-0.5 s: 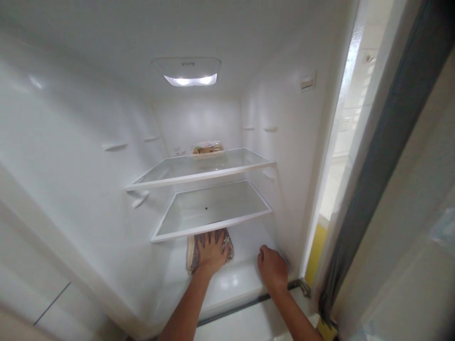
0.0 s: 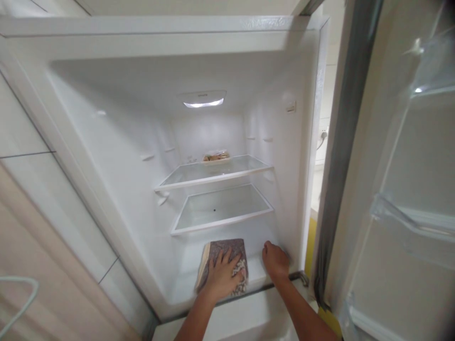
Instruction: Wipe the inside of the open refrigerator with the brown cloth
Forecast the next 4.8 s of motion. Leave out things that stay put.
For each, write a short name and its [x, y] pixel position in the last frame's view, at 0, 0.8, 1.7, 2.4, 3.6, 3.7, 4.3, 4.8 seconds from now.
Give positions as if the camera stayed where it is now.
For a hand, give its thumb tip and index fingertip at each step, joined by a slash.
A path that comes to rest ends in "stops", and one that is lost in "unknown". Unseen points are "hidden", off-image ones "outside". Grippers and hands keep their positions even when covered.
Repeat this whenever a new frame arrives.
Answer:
brown patterned cloth: [223, 267] [200, 253] hidden [199, 282] [223, 218] [233, 217] [240, 246] [227, 269]
left hand: [242, 271]/[240, 255] [213, 248]/[210, 238] unknown

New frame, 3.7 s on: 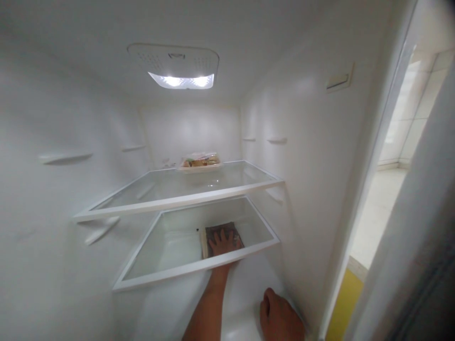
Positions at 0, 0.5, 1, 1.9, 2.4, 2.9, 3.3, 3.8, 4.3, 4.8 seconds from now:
brown patterned cloth: [222, 242] [229, 295] outside [240, 237] [251, 274] [267, 340] [262, 320] [249, 257] [240, 239] hidden
left hand: [237, 242]/[231, 233] [250, 298]/[241, 274] outside/[221, 313] [249, 239]/[244, 229] [268, 274]/[259, 256] outside/[283, 316] [279, 332]/[276, 295] [261, 257]/[256, 243] [244, 241]/[242, 230] unknown
right hand: [268, 299]/[264, 301] [277, 294]/[269, 299] [277, 301]/[268, 304] unknown

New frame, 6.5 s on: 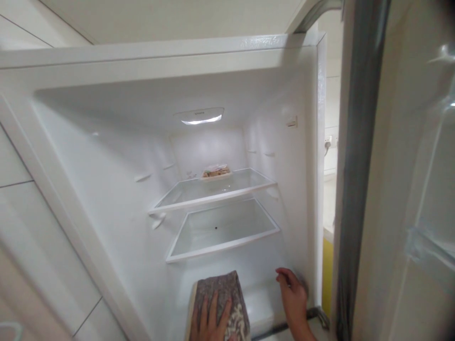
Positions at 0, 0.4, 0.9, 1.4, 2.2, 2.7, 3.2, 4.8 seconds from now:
brown patterned cloth: [217, 308] [275, 295] [210, 310] [224, 309] [278, 297] [261, 253] [252, 234] hidden
left hand: [223, 333]/[229, 302] [293, 299]/[287, 277] [217, 327]/[218, 301] [238, 327]/[240, 298] [222, 317]/[225, 304] [200, 319]/[205, 297] [196, 322]/[205, 296] [203, 313]/[205, 294]
right hand: [280, 275]/[277, 273] [289, 284]/[283, 279] [282, 293]/[277, 288] [263, 311]/[254, 300] [267, 304]/[271, 280] [253, 253]/[257, 244] [246, 235]/[246, 229] unknown

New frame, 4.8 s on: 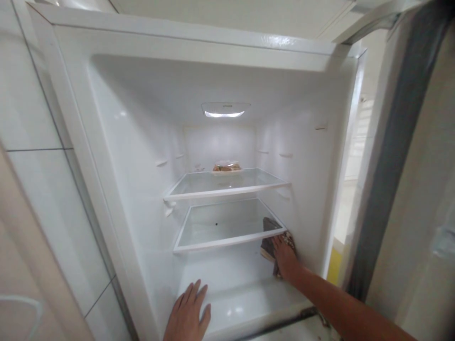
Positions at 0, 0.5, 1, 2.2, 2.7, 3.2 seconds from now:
brown patterned cloth: hidden [261, 218] [272, 236] [282, 252] [263, 220] [271, 239]
left hand: [204, 307]/[207, 288] [199, 316]/[207, 291] [204, 310]/[207, 288] [204, 307]/[206, 287] unknown

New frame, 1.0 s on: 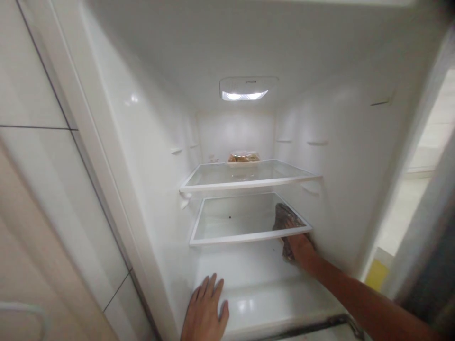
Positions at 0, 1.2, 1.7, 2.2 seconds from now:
brown patterned cloth: [291, 231] [304, 249] [280, 213] [289, 234]
right hand: [286, 238]/[280, 226] [298, 258]/[289, 241] [279, 222]/[271, 211] [285, 241]/[279, 234]

